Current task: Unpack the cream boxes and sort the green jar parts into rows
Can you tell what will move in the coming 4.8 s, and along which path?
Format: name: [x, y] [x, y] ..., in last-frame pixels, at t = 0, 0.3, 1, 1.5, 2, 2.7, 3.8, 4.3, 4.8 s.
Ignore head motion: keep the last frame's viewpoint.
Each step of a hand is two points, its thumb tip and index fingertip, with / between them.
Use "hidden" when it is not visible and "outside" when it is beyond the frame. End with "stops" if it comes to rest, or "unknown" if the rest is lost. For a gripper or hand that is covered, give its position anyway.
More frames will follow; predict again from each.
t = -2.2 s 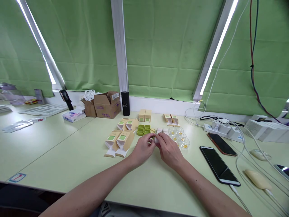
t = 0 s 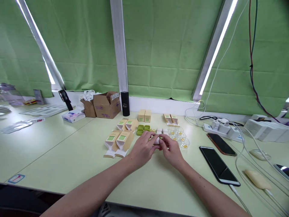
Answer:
green jar shell: [160, 139] [160, 139] hidden hidden [158, 140] [159, 140] [168, 136] [171, 131] [170, 132]
white inner jar: [157, 141] [157, 142] [157, 142] [158, 142] [155, 140] [155, 138] [153, 133] hidden hidden
left hand: [157, 145]/[161, 136] [157, 144]/[162, 137] [157, 144]/[162, 138] [156, 143]/[160, 140] [154, 143]/[159, 138] [154, 139]/[157, 135] [155, 135]/[154, 130] [161, 140]/[161, 140] [161, 139]/[162, 137]
right hand: [160, 140]/[157, 137] [159, 141]/[156, 137] [160, 141]/[155, 136] [159, 140]/[154, 140] [159, 145]/[156, 135] [158, 143]/[157, 136] [169, 139]/[169, 133] [171, 133]/[172, 129] [170, 133]/[172, 129]

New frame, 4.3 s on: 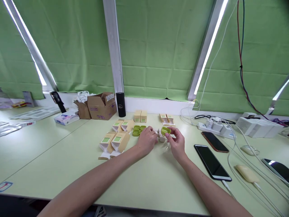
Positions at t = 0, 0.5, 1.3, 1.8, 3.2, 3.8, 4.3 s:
green jar shell: [166, 131] [165, 132] [156, 136] [153, 136] [156, 139] [154, 140] [154, 141]
left hand: [157, 140]/[156, 140] [156, 139]/[158, 137] [151, 140]/[153, 131] [149, 138]/[149, 133] [151, 140]/[151, 136] [149, 139]/[151, 140] [149, 140]/[151, 141]
right hand: [166, 133]/[167, 129] [165, 133]/[166, 129] [158, 137]/[161, 133] [156, 144]/[157, 133] [155, 145]/[156, 135] [154, 145]/[154, 136] [154, 145]/[153, 136]

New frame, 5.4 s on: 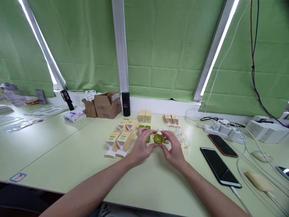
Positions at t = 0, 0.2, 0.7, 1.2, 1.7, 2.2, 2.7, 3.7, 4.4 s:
left hand: [158, 143]/[157, 133] [158, 144]/[158, 133] [158, 144]/[158, 135] [157, 146]/[161, 137] [158, 146]/[162, 138] [157, 145]/[161, 138] [157, 144]/[160, 138] [155, 143]/[159, 136] [154, 142]/[159, 136]
right hand: [161, 143]/[160, 133] [162, 144]/[159, 135] [162, 144]/[158, 138] [163, 143]/[158, 141] [164, 142]/[159, 142] stops

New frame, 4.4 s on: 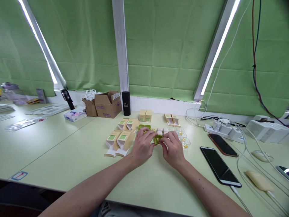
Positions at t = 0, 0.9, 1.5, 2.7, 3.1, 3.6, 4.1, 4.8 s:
green jar shell: [156, 139] [149, 130] [144, 126] [146, 126] [146, 125] [140, 132] [140, 137] [140, 138]
small yellow-green insert: [160, 138] [157, 139] [152, 136] stops
left hand: [154, 141]/[159, 135] [148, 134]/[149, 127] [144, 130]/[143, 122] [144, 125]/[146, 128] [144, 125]/[145, 128] [141, 130]/[142, 133] [138, 139]/[137, 142] [137, 139]/[138, 141]
right hand: [163, 141]/[160, 143] [163, 141]/[159, 143] [155, 135]/[153, 136] [154, 152]/[153, 153] [154, 152]/[152, 153] [154, 152]/[152, 153] [153, 152]/[150, 149] [150, 152]/[146, 144]

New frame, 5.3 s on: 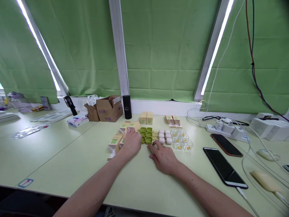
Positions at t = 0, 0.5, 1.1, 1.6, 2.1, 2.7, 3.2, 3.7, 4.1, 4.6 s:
closed cream box: [149, 119] [149, 119] [149, 119] [149, 119] [151, 120] [156, 120] [160, 148] stops
left hand: [140, 141]/[140, 144] [138, 141]/[140, 139] [142, 126]/[143, 124] [148, 121]/[149, 113] [150, 122]/[151, 118] [154, 121]/[155, 115] [159, 152]/[161, 142] [153, 144]/[156, 136] stops
right hand: [153, 155]/[149, 147] [153, 155]/[152, 151] [155, 155]/[154, 152] [155, 155]/[155, 155] [154, 155]/[154, 154] [169, 137]/[166, 139] [171, 135]/[168, 137] [166, 151]/[160, 140] [168, 150]/[161, 140] [169, 145]/[163, 137]

